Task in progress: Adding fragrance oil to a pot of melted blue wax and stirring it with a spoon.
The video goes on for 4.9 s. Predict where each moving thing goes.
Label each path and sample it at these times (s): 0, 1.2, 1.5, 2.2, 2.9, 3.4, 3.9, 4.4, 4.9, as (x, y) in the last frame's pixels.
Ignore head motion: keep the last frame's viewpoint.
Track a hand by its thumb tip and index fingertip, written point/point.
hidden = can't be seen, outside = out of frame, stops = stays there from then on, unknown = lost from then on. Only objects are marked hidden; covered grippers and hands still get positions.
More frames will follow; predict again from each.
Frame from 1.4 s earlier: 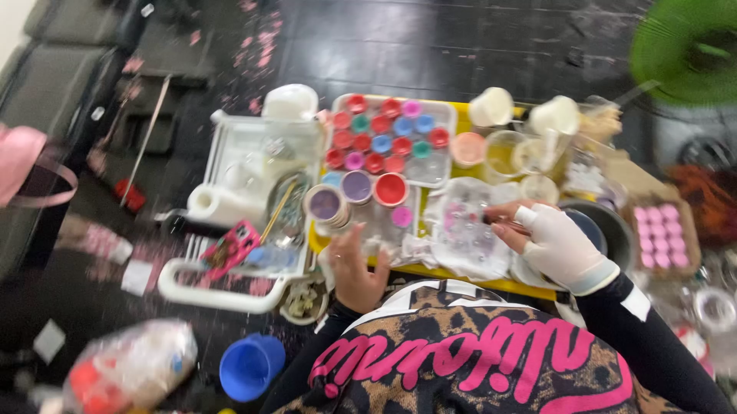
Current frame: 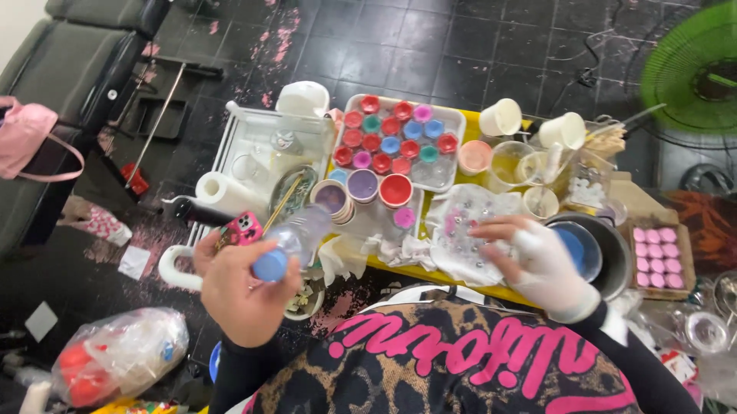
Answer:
clear plastic bottle: (295, 239) (480, 236) (462, 244) (465, 234) (458, 183) (464, 178) (462, 177) (465, 176) (469, 171)
blue bottle cap: (269, 265) (526, 219) hidden hidden (600, 229) (578, 246) (579, 252) (567, 257) (563, 257)
left hand: (292, 252)/(267, 242) (453, 256)/(464, 213) (448, 271)/(460, 231) (448, 265)/(465, 230) (441, 210)/(443, 175) (439, 203)/(443, 172) (436, 199)/(435, 169) (433, 197)/(434, 170) (436, 197)/(445, 157)
right hand: (486, 252)/(478, 232) (498, 210)/(506, 193) (484, 236)/(470, 207) (481, 235)/(491, 216) (569, 255)/(583, 245) (552, 265)/(562, 257) (553, 268)/(561, 260) (547, 271)/(552, 262) (543, 271)/(548, 262)

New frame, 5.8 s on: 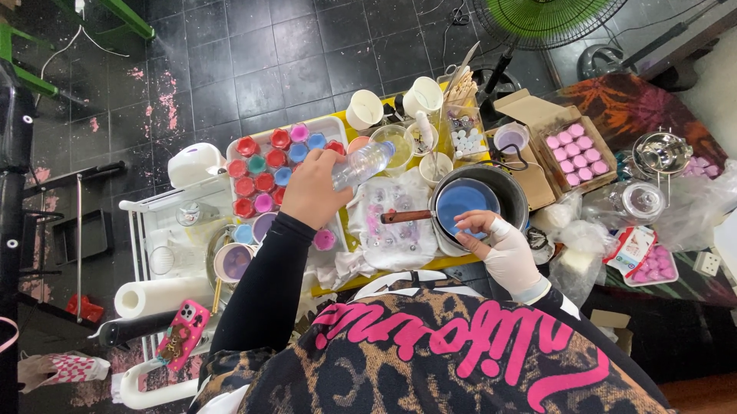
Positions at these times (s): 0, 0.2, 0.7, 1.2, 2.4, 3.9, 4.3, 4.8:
clear plastic bottle: (360, 164) (359, 164) (354, 154) (355, 149) (354, 181) (353, 266) (277, 319) (174, 350)
blue bottle cap: (462, 228) (462, 228) (463, 228) (463, 227) (451, 202) (419, 246) (280, 307) (155, 357)
left hand: (350, 192)/(341, 162) (351, 186)/(342, 156) (351, 161)/(332, 130) (354, 145)/(336, 121) (310, 185)/(307, 179) (346, 272)/(324, 245) (325, 309)/(289, 263) (207, 338)/(168, 339)
right hand: (460, 239)/(460, 229) (459, 239)/(459, 230) (462, 240)/(462, 229) (461, 239)/(461, 228) (446, 215)/(457, 193) (426, 241)/(423, 231) (364, 302)/(326, 236) (388, 250)/(369, 226)

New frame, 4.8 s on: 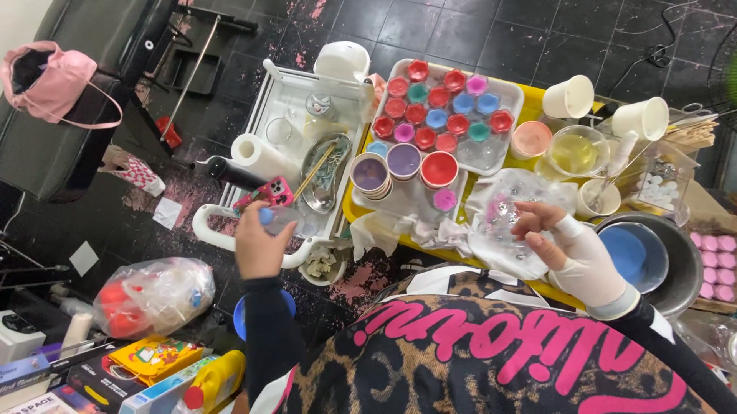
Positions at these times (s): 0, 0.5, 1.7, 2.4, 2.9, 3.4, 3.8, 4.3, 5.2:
clear plastic bottle: (280, 219) hidden (333, 217) stops
blue bottle cap: (266, 215) hidden (325, 217) stops
small wax pot with wooden handle: (629, 255) (629, 255) (629, 255) (636, 246) (621, 250) (622, 242) (620, 241) (632, 238) (631, 248)
white-handled metal spoon: (621, 155) (621, 155) (621, 155) (621, 155) (621, 155) (621, 155) (623, 134) (672, 145) (722, 158)
left hand: (295, 225)/(267, 207) (309, 225)/(290, 212) (526, 229)/(533, 209) (578, 237)/(583, 222) (563, 235)/(576, 223) (566, 234)/(575, 220) (567, 233)/(573, 221) (573, 229)/(578, 218) (572, 239)/(578, 228)
right hand: (528, 239)/(517, 209) (529, 247)/(522, 224) (638, 294)/(616, 296) (708, 226)/(702, 221) (666, 166)/(663, 164) (600, 138)/(622, 141) (593, 142)/(620, 136) (632, 152)/(651, 140) (673, 155)/(694, 158)

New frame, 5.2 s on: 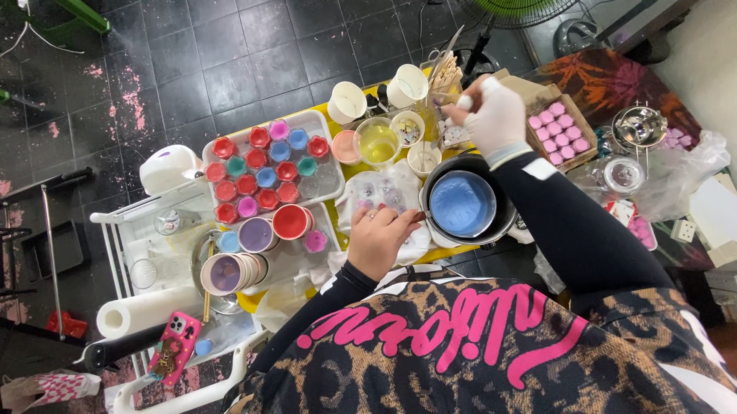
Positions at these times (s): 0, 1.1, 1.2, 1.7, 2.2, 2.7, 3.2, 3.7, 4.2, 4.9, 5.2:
small wax pot with wooden handle: (462, 205) (455, 202) (453, 203) (452, 202) (451, 202) stops
white-handled metal spoon: (462, 106) (502, 213) (499, 216) (487, 220) (499, 217) (500, 211) (496, 207) (496, 207) (464, 212) (446, 213) (474, 205)
left hand: (416, 226)/(414, 215) (420, 222)/(407, 218) (420, 223)/(406, 219) (418, 223)/(405, 219) (416, 222)/(405, 219) (416, 222)/(405, 218) (415, 222)/(405, 219) stops
right hand: (447, 108)/(463, 100) (490, 215)/(499, 205) (479, 218)/(488, 207) (468, 217)/(474, 207) (482, 215)/(491, 206) (486, 210)/(498, 201) (476, 205)/(488, 196) (481, 210)/(494, 203) (448, 213)/(454, 204) (430, 213)/(434, 202) (454, 203)/(463, 194)

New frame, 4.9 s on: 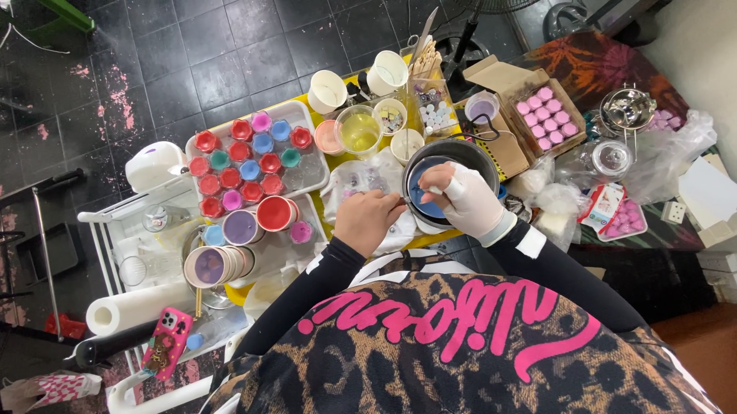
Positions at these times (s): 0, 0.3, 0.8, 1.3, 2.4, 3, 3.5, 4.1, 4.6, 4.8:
white-handled metal spoon: (433, 191) (459, 181) (455, 176) (460, 204) (476, 197) (476, 199) (471, 186) (463, 190) (483, 187) (478, 191)
right hand: (421, 197)/(425, 184) (445, 184)/(452, 174) (442, 179)/(450, 169) (448, 209)/(453, 199) (462, 197)/(472, 191) (465, 202)/(472, 194) (457, 172)/(474, 174) (434, 188)/(459, 188) (471, 183)/(477, 182) (458, 192)/(468, 180)

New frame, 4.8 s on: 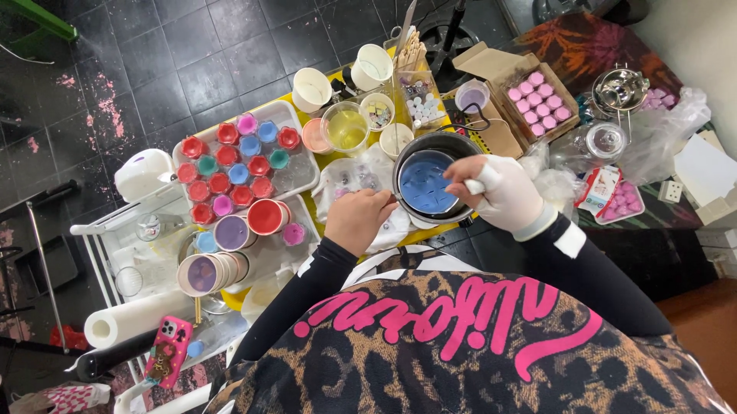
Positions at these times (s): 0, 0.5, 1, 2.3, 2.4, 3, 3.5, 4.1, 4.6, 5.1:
white-handled metal spoon: (466, 187) (460, 161) (480, 168) (466, 190) (470, 187) (464, 170) (479, 167) (479, 197) (456, 189) (469, 159)
right hand: (446, 189)/(456, 177) (441, 163)/(457, 157) (482, 142)/(483, 154) (450, 199)/(460, 185) (453, 193)/(464, 179) (450, 159)/(463, 165) (481, 139)/(482, 152) (489, 180)/(489, 185) (450, 200)/(450, 183) (457, 146)/(464, 145)

